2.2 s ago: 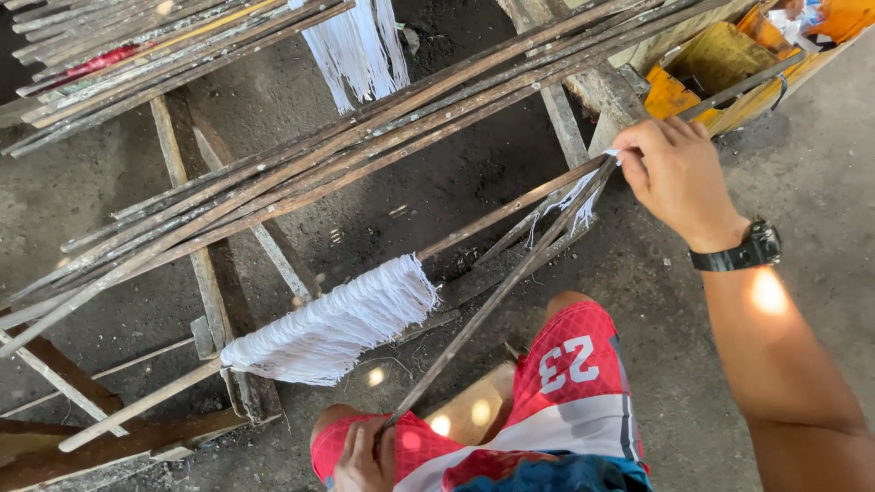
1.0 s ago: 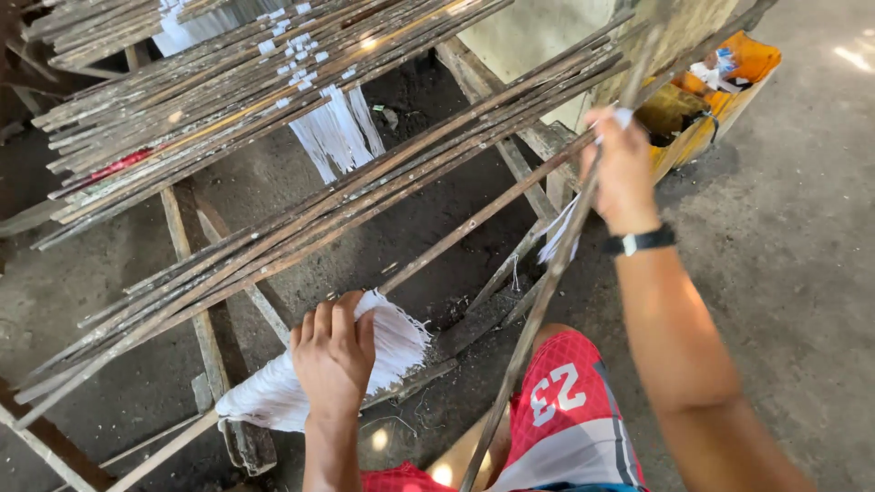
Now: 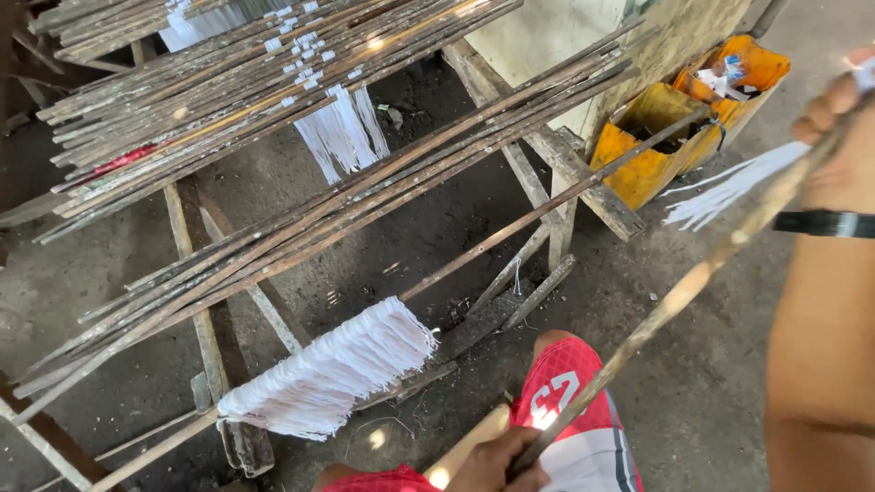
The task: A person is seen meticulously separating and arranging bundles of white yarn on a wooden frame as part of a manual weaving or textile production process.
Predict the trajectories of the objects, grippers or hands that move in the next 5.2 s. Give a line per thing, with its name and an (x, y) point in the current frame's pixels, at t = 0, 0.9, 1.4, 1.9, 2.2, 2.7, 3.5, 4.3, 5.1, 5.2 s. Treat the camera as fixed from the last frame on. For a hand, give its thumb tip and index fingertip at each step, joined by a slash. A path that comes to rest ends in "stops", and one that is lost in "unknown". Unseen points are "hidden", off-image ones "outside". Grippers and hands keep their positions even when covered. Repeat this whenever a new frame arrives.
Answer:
long wooden stick with white yarn tuft: (738, 239) (245, 40) (300, 124) (310, 104) (316, 119) (210, 195) stops
left hand: (539, 469)/(543, 428) (213, 102)/(203, 82) (269, 151)/(257, 150) (279, 122)/(270, 122) (323, 143)/(305, 127) (404, 317)/(387, 296) (413, 383)/(413, 359) (434, 360)/(442, 346) (446, 350)/(448, 359) (444, 349)/(447, 359)
right hand: (863, 52)/(823, 61) (521, 171)/(527, 170) (519, 171)/(525, 163) (520, 167)/(526, 162) (520, 169)/(526, 163) (542, 162)/(534, 159) (436, 303)/(433, 302) (442, 326)/(433, 320) (441, 327)/(434, 327) (439, 332)/(433, 329)

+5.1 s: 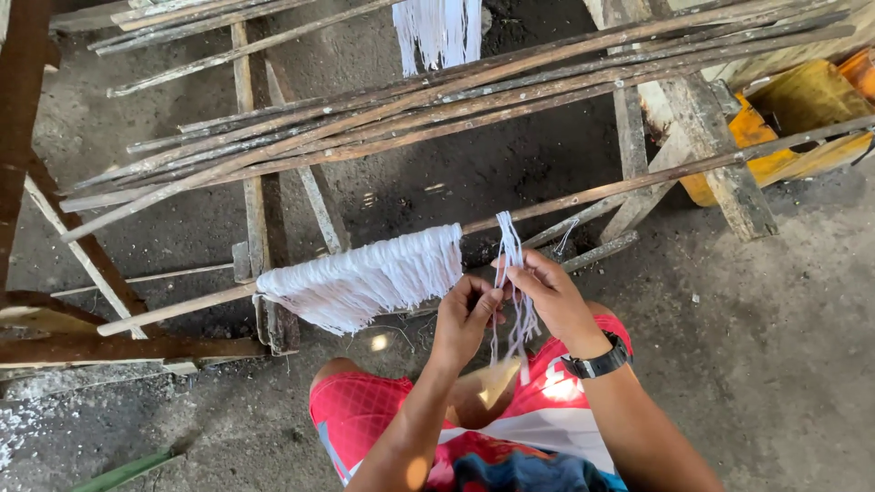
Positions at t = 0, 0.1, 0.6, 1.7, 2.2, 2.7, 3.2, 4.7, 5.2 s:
small bundle of white yarn strands: (514, 271) (514, 270) (508, 262) (503, 240) (496, 248) (494, 263) (498, 264) (489, 253) (493, 254)
left hand: (497, 290)/(496, 299) (496, 289)/(495, 299) (496, 295)/(492, 302) (503, 241)/(499, 248) (491, 246)/(498, 251) (493, 250)/(495, 249) (488, 259)/(495, 259) (500, 270)/(497, 261) (506, 270)/(499, 271)
right hand: (507, 267)/(497, 264) (503, 271)/(495, 266) (501, 276)/(495, 268) (523, 249)/(514, 247) (522, 235)/(533, 243) (546, 232)/(549, 235) (506, 247)/(498, 242) (508, 256)/(508, 254) (513, 257)/(510, 253)

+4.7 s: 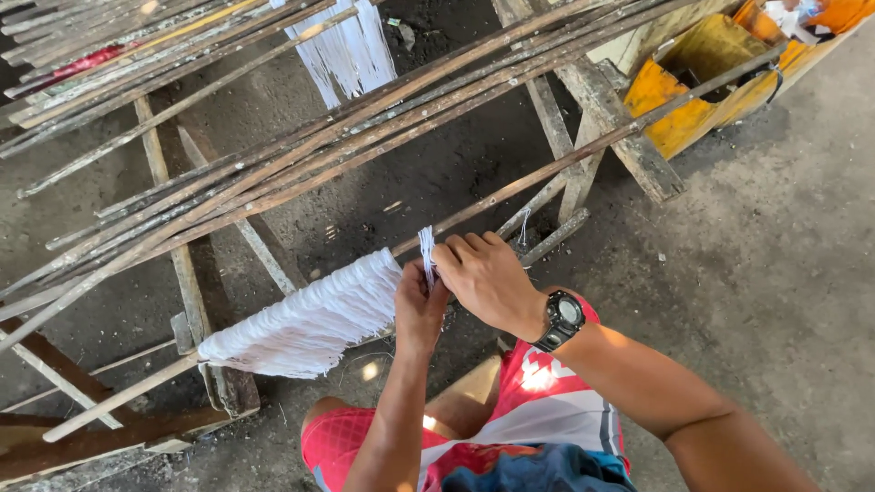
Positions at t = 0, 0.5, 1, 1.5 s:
left hand: (445, 276)/(440, 268) (450, 275)/(444, 277) (458, 270)/(460, 270) (454, 271)/(454, 274)
right hand: (443, 262)/(442, 260) (449, 262)/(445, 259) stops

